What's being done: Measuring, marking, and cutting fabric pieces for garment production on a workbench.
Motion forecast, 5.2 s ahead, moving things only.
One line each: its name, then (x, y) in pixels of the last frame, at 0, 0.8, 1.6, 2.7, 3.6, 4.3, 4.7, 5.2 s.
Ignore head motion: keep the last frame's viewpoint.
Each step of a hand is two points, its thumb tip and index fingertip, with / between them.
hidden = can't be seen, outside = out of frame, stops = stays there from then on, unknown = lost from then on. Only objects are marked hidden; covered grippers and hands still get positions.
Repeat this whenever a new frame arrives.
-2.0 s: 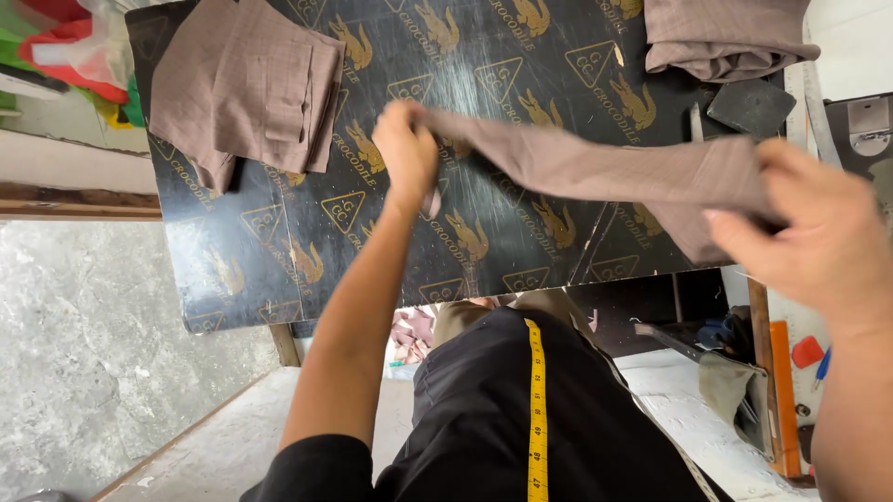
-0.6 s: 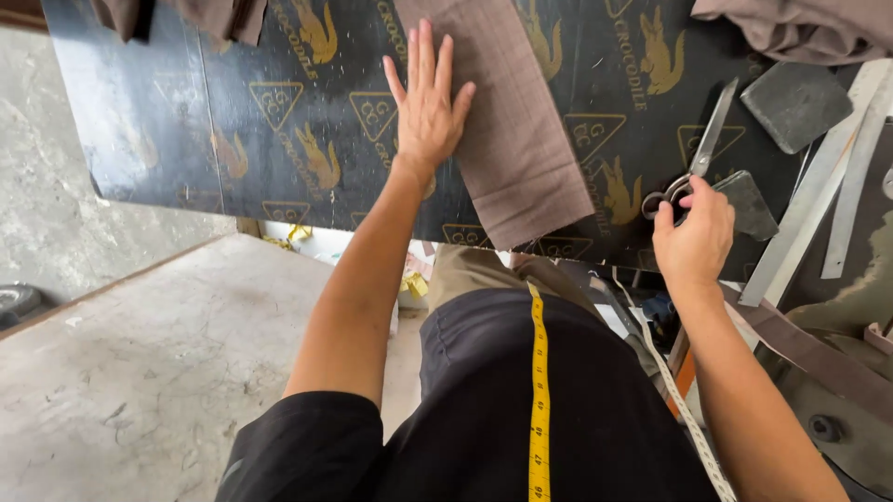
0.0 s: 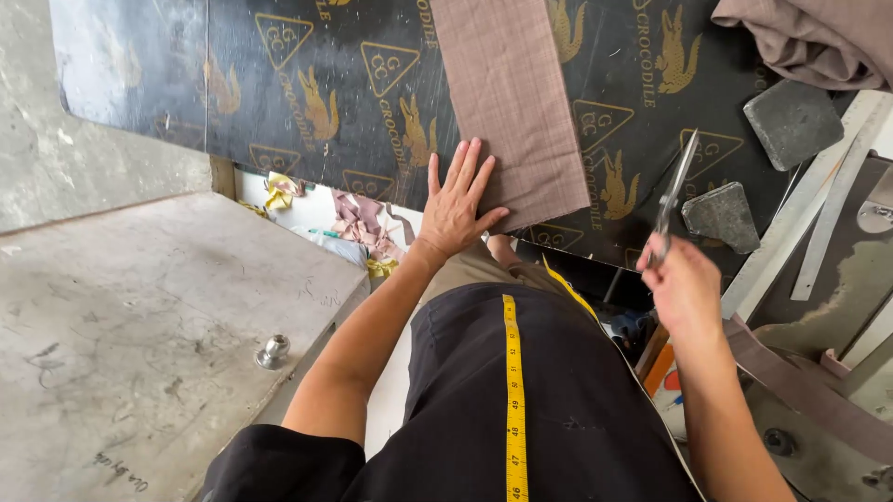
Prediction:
metal tailor's scissors: (666, 212) (546, 272) (534, 255) (520, 209) (502, 157) (495, 131) (486, 111) (490, 120)
left hand: (511, 212)/(495, 156) (513, 213)/(495, 156) (512, 213)/(494, 155) (512, 212)/(494, 153) (497, 166)/(474, 105) (491, 146)/(466, 84) (480, 110)/(458, 26) (479, 113)/(455, 25)
right hand: (653, 241)/(655, 244) (543, 309)/(562, 324) (519, 292)/(537, 298) (504, 244)/(524, 259) (480, 195)/(511, 218) (471, 166)/(500, 188) (466, 151)/(497, 171) (474, 163)/(502, 181)

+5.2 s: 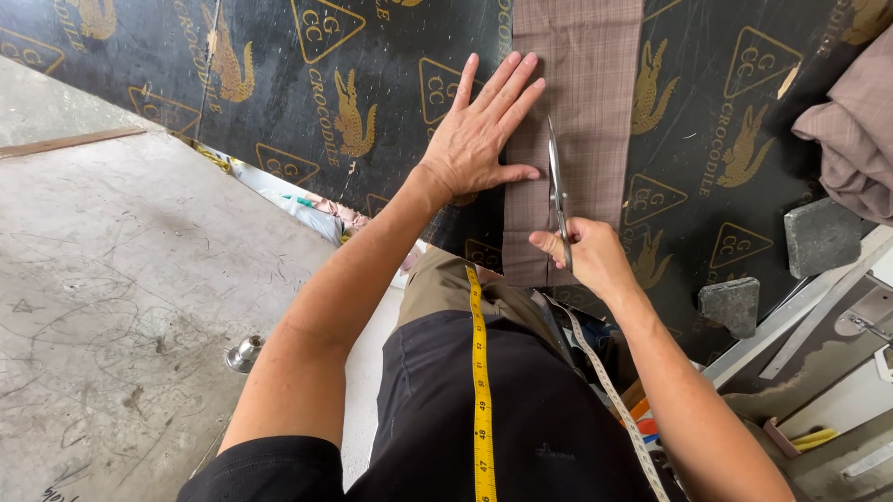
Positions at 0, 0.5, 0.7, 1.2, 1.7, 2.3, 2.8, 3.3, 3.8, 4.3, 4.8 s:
long mauve fabric strip: (579, 84) (579, 84) (579, 84) (579, 84) (579, 84) (579, 84) (579, 84) (579, 84) (579, 84) (606, 23) (605, 36)
metal tailor's scissors: (558, 195) (557, 193) (561, 193) (583, 185) (602, 167) (620, 154) (592, 251) (574, 271) (599, 267) (674, 277) (698, 269)
small mauve fabric rectangle: hidden hidden hidden hidden (500, 207) (488, 194) (490, 165) (472, 189) (292, 43) hidden hidden
left hand: (544, 179)/(543, 79) (537, 186)/(541, 86) (536, 187)/(542, 86) (514, 195)/(548, 88) (507, 197)/(548, 91) (501, 187)/(541, 69) (491, 213)/(494, 181) (465, 273)/(490, 241) outside (609, 56)/outside outside
right hand: (530, 235)/(552, 255) (529, 232)/(556, 252) (535, 232)/(561, 251) (580, 237)/(612, 238) (608, 216)/(662, 180) (625, 210)/(665, 203) (582, 312)/(604, 326) (561, 328)/(582, 351) (567, 282)/(549, 310) (638, 283)/(637, 313) (650, 278)/(670, 277)

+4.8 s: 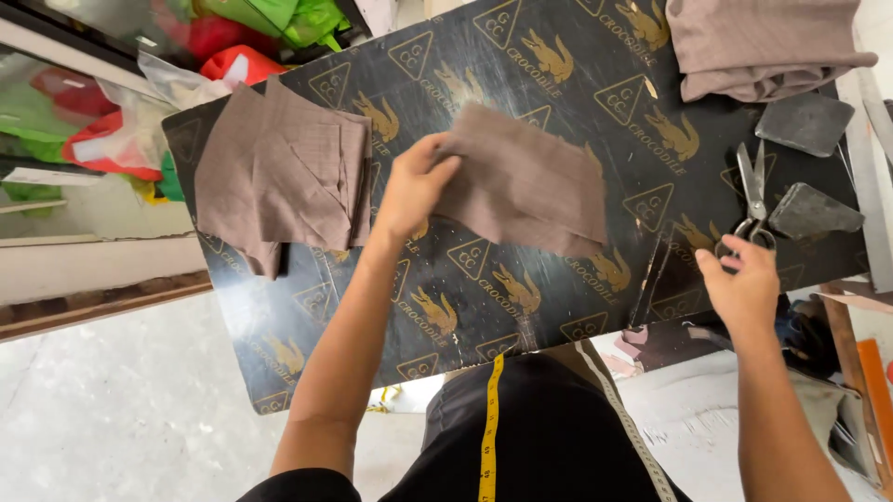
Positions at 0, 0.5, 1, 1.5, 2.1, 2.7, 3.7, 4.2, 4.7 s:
long mauve fabric strip: (523, 179) (476, 181) (528, 186) (295, 175) (258, 186) stops
metal tailor's scissors: (755, 212) (812, 158) stops
large mauve fabric sheet: (765, 45) (765, 45) (765, 45) (765, 45) outside (709, 124) (636, 80) (579, 163) (592, 154)
left hand: (453, 161)/(464, 147) (434, 177)/(435, 161) (495, 186)/(485, 178) (277, 191)/(228, 187) (776, 70)/(794, 12) (645, 218)/(666, 169) (287, 125)/(270, 87) (413, 293)/(415, 293) (461, 258)/(443, 265)
right hand: (702, 253)/(721, 240) (651, 280)/(662, 267) (605, 289)/(617, 272) (688, 272)/(701, 259) (767, 197)/(794, 168) (782, 155)/(773, 139) unknown

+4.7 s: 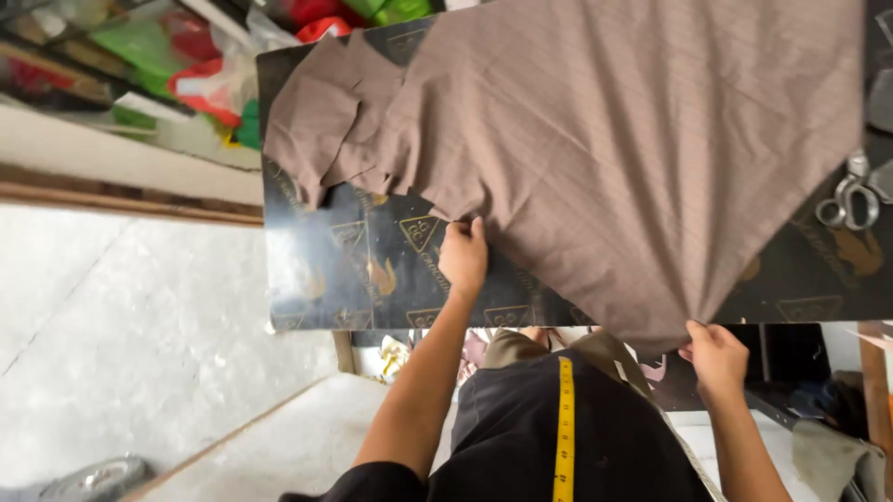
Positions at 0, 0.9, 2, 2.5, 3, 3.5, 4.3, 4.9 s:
large mauve fabric sheet: (628, 146) (687, 128) (796, 121) (698, 87) (640, 65) (595, 161) (597, 142) (586, 140)
square dark stone weight: (882, 100) (882, 100) (882, 100) (882, 100) (882, 100) (882, 100) (882, 100) outside
irregular grey stone weight: (883, 181) (883, 181) (883, 181) (883, 181) (883, 181) (883, 181) outside outside
left hand: (481, 220)/(463, 225) (627, 310)/(613, 310) (496, 176)/(485, 133) outside (331, 108)/(374, 71) (471, 248)/(460, 219) (512, 137)/(490, 110) (542, 209)/(523, 179)
right hand: (691, 321)/(693, 326) (551, 274)/(549, 220) unknown

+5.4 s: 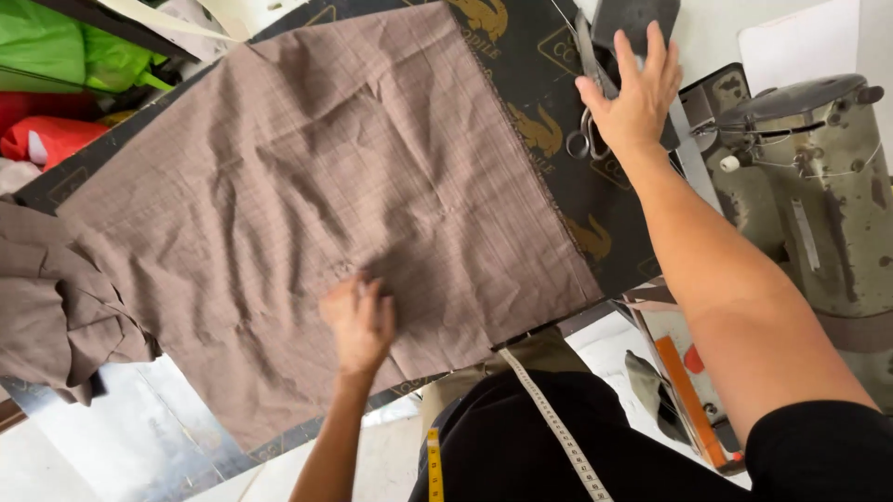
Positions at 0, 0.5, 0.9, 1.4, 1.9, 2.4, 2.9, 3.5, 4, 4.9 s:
large mauve fabric sheet: (342, 216) (338, 216) (349, 229) (342, 255) (354, 272) (372, 266) (378, 275) (329, 224) stops
left hand: (387, 299)/(378, 283) (506, 206)/(497, 187) (500, 243)/(497, 232) (392, 265)/(389, 254) (464, 374)/(466, 370) (251, 289)/(211, 279) (354, 390)/(355, 378) (288, 337)/(263, 321) (260, 258)/(227, 243) (369, 329)/(365, 311)
right hand: (585, 83)/(619, 43) (575, 272)/(597, 256) (588, 263)/(596, 268) (543, 239)/(542, 221) (541, 328)/(527, 321) (463, 224)/(459, 194) (497, 302)/(490, 285) (519, 245)/(522, 216) (443, 179)/(444, 142) (554, 305)/(553, 280)

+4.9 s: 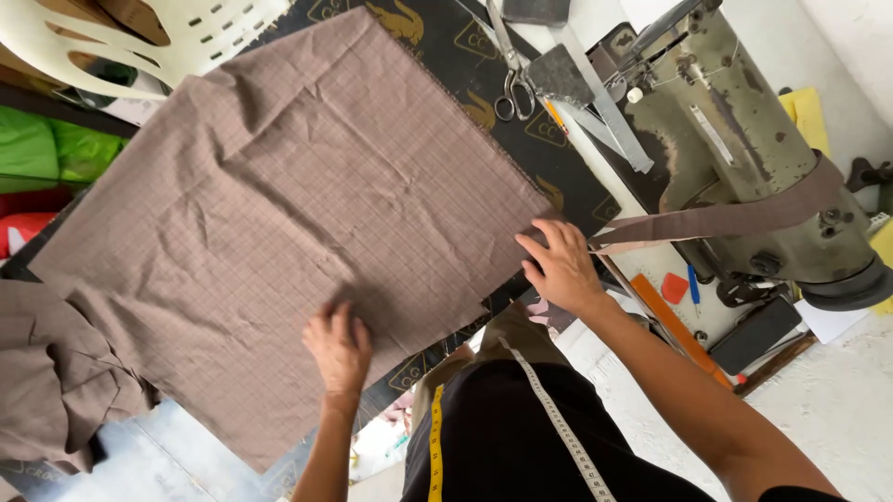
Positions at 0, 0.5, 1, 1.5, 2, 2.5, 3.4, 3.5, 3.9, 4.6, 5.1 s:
L-shaped metal ruler: (589, 123) (589, 123) (565, 40) (565, 29) (587, 18) outside (471, 253) (478, 246) (496, 244) (495, 245) (489, 253)
left hand: (360, 323)/(353, 307) (331, 373)/(301, 358) unknown
right hand: (527, 260)/(519, 237) (536, 271)/(531, 244) (612, 145)/(626, 122) (609, 160)/(626, 146) (609, 183)/(624, 168) (555, 203)/(552, 188) (630, 316)/(630, 304) (621, 298)/(621, 287) (602, 219)/(608, 211) (668, 291)/(686, 289) (507, 259)/(493, 236)

